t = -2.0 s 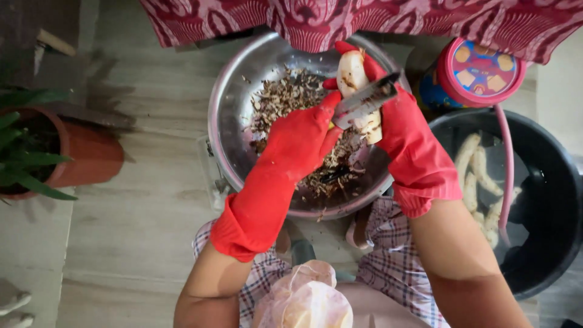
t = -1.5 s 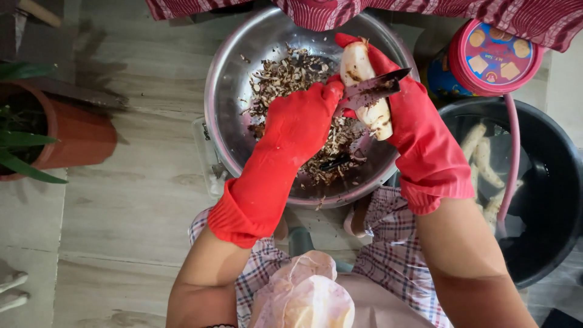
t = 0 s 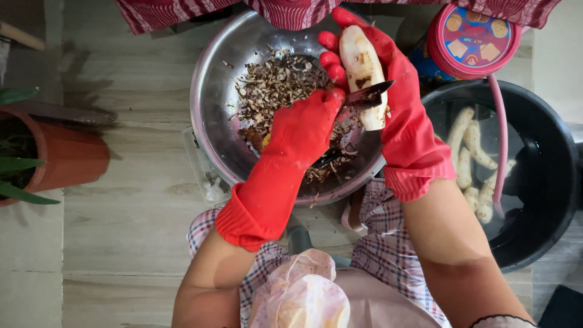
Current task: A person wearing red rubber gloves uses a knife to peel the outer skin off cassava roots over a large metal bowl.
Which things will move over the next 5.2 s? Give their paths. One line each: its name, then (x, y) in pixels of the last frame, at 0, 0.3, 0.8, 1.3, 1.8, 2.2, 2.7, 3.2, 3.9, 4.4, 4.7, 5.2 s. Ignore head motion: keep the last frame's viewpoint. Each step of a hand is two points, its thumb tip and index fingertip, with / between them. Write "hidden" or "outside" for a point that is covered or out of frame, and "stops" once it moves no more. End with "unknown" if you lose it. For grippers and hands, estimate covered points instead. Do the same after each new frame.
yellow-handled knife: (351, 100) (357, 91) (336, 88) (353, 99) (330, 101) (342, 83) (367, 121) (367, 116) (362, 106) (373, 114) (361, 105) (348, 80)
peeled white cassava root: (363, 77) (362, 79) (357, 80) (363, 82) (356, 70) (366, 69) (376, 65) (383, 65) (387, 68) (391, 68) (382, 80) (376, 79)
left hand: (332, 117)/(334, 106) (342, 107)/(337, 93) (336, 104)/(340, 92) (332, 112)/(334, 97) (358, 106)/(342, 94) (346, 98)/(340, 62) (361, 137)/(356, 84) (364, 132)/(362, 81) (360, 123)/(366, 110) (373, 129)/(367, 86) (350, 114)/(357, 79) (350, 99)/(349, 78)
right hand: (362, 30)/(336, 15) (366, 35)/(341, 15) (369, 40)/(348, 26) (360, 39)/(339, 26) (372, 31)/(349, 7) (387, 21)/(350, 6) (396, 18)/(363, 12) (404, 21)/(379, 0) (381, 68)/(393, 17) (419, 34)/(395, 9) (408, 36)/(367, 8) (401, 40)/(368, 9)

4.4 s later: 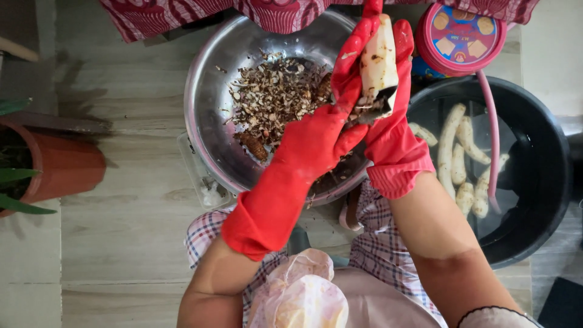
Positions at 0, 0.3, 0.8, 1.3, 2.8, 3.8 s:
yellow-handled knife: (362, 111) (349, 102) (335, 78) (315, 87) (327, 92) (310, 92)
peeled white cassava root: (378, 66) (369, 77) (363, 77) (337, 67) (343, 77) (340, 88)
left hand: (362, 126)/(355, 84) (339, 112)/(344, 77) (337, 97)/(336, 77) (335, 97)/(314, 57) (333, 109)/(320, 61) (317, 105)/(299, 59)
right hand: (404, 31)/(379, 7) (392, 33)/(351, 7) (385, 38)/(353, 8) (338, 67)/(348, 29) (355, 37)/(324, 24) (349, 49)/(305, 45)

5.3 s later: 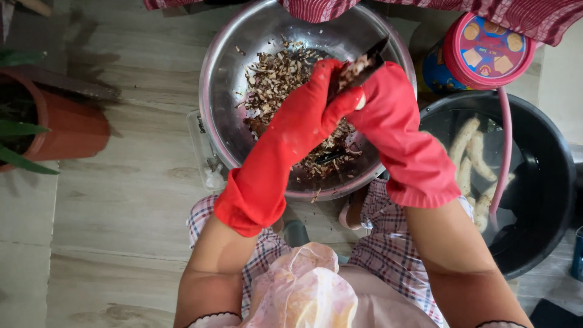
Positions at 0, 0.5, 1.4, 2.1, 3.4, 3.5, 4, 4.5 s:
yellow-handled knife: (348, 78) (352, 105) (351, 85) (352, 88) (286, 136) (290, 127) (276, 99) (253, 91)
peeled white cassava root: (358, 93) (355, 90) (362, 91) (365, 87) (419, 175) stops
left hand: (356, 97)/(341, 74) (355, 121)/(346, 60) (360, 105)/(353, 70) (354, 100)/(360, 63) (305, 128)/(294, 99) (309, 121)/(303, 96) (284, 96)/(277, 71) (259, 94)/(247, 67)
right hand: (335, 107)/(332, 67) (347, 103)/(345, 66) (340, 95)/(342, 62) (353, 84)/(356, 54) (438, 179)/(440, 181) (434, 155)/(438, 159) (343, 128)/(342, 122) (319, 167)/(321, 150)

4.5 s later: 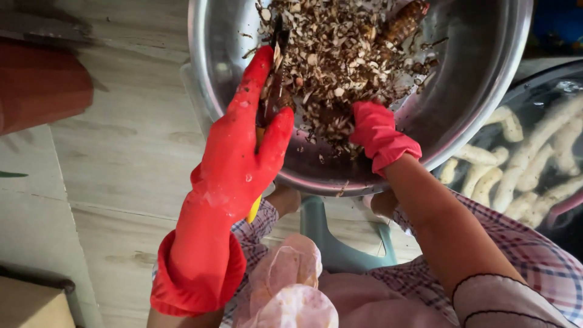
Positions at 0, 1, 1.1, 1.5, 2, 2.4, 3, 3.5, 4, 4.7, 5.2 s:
yellow-handled knife: (271, 102) (271, 116) (264, 111) (254, 152) (330, 47) (378, 66) (431, 133) (425, 125) (453, 129) (473, 113) (357, 31)
large brown unpeeled cassava root: hidden (324, 142) (320, 138) (324, 113) (423, 101) (487, 75) (456, 110) (456, 104) (450, 129) (476, 84) (473, 71)
left hand: (281, 111)/(262, 51) (291, 124)/(258, 53) (284, 115)/(250, 45) (258, 95)/(257, 51) (322, 65)/outside (361, 96)/outside (484, 201)/outside (468, 188)/(469, 13) (471, 195)/(526, 13) (486, 135)/(509, 19) (325, 68)/outside
right hand: (350, 139)/(356, 115) (326, 163)/(343, 142) (324, 164)/(338, 158) (331, 139)/(331, 146) (400, 206)/(408, 83) (415, 126)/(456, 44) (399, 166)/(452, 54) (402, 150)/(460, 51) (405, 175)/(436, 94) (415, 133)/(481, 60) (408, 127)/(476, 32)

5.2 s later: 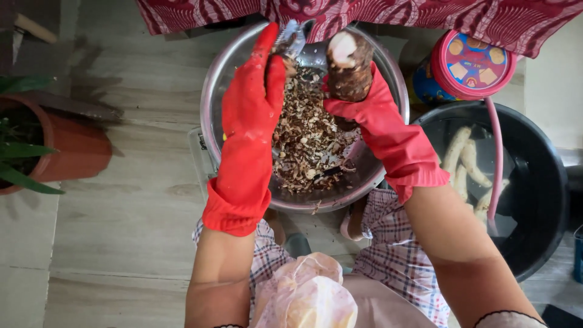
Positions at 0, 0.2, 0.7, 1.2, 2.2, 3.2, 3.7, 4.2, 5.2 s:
yellow-handled knife: (288, 47) (281, 58) (347, 79) (359, 81) (316, 61) (303, 49) (300, 43) (329, 71) (356, 108)
large brown unpeeled cassava root: (349, 75) (366, 64) (376, 67) (381, 75) (383, 76) (352, 84) (347, 95) (352, 92) (356, 84)
left hand: (278, 62)/(267, 25) (296, 74)/(265, 22) (365, 117)/(342, 48) (373, 115)/(355, 54) (328, 74)/(310, 35) (292, 60)/(293, 50) (282, 54)/(283, 20) (312, 67)/(294, 34) (337, 97)/(328, 69)
right hand: (328, 105)/(346, 61) (352, 73)/(345, 49) (381, 40)/(351, 59) (382, 51)/(358, 74) (396, 46)/(368, 60) (372, 61)/(316, 84) (361, 75)/(312, 96) (365, 69)/(315, 106) (366, 66)/(351, 77)

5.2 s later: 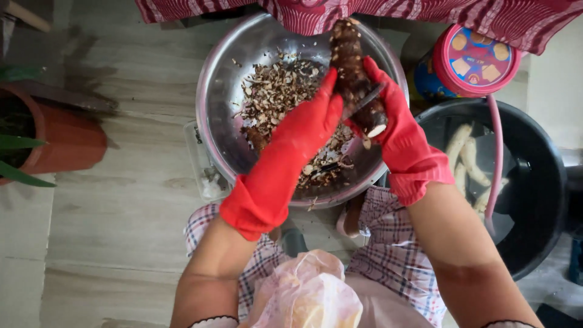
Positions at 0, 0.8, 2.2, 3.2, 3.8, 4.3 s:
yellow-handled knife: (355, 105) (316, 50) (344, 91) (310, 52) (308, 40) (312, 51)
large brown unpeeled cassava root: (356, 79) (340, 93) (345, 87) (337, 100) stops
left hand: (335, 93)/(327, 63) (303, 52)/(279, 22) (330, 88)/(313, 52) (294, 59)/(278, 40) (294, 50)/(285, 37) (297, 57)/(279, 36)
right hand: (366, 61)/(351, 72) (353, 67)/(329, 80) (362, 63)/(343, 52) (348, 80)/(331, 77) (354, 69)/(342, 58) (356, 67)/(342, 59)

